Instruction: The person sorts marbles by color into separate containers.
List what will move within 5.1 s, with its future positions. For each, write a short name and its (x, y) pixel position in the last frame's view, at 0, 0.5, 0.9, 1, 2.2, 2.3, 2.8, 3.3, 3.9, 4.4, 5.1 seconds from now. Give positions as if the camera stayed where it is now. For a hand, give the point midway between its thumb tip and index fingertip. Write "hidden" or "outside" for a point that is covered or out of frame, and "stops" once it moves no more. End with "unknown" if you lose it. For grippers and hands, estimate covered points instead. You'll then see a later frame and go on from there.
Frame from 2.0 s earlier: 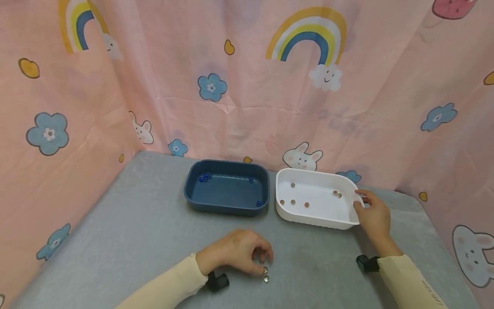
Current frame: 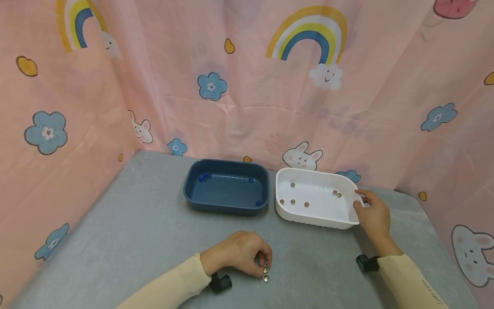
amber glass marble: (265, 270) (266, 264) (268, 256) (269, 251) (298, 205) (300, 202) (305, 196) (301, 196) hidden hidden hidden
left hand: (271, 269) (271, 263) (273, 254) (275, 250) (303, 205) (305, 202) (310, 196) stops

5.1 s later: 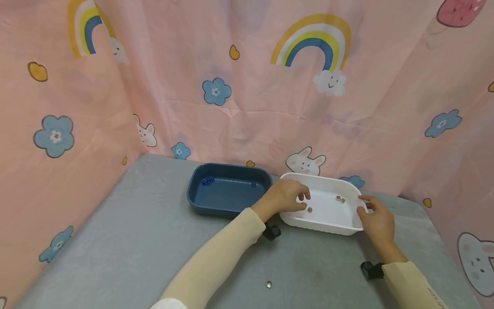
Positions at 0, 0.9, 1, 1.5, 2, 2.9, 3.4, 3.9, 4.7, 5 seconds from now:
amber glass marble: (269, 284) (269, 284) (269, 284) (269, 284) (269, 284) (269, 284) (269, 284) (270, 285) (274, 274) (277, 264)
left hand: (313, 202) (306, 218) (305, 221) (297, 237) (290, 258) (279, 282) (275, 283) (276, 284) (279, 271) (283, 261)

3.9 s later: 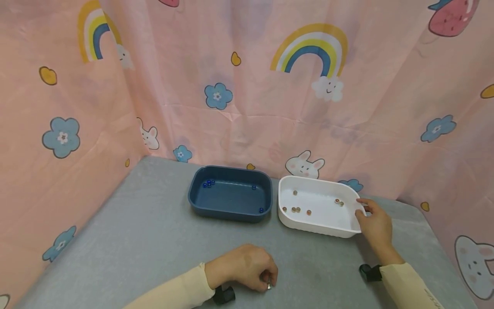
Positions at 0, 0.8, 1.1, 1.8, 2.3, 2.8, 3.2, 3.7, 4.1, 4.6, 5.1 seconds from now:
amber glass marble: (269, 286) (273, 275) (276, 264) (286, 238) (294, 225) (300, 210) (307, 199) (311, 195) (309, 198) (312, 200) hidden
left hand: (275, 284) (279, 271) (282, 262) (292, 235) (298, 224) (305, 209) (313, 199) (317, 196) (315, 198) (316, 201) (315, 204)

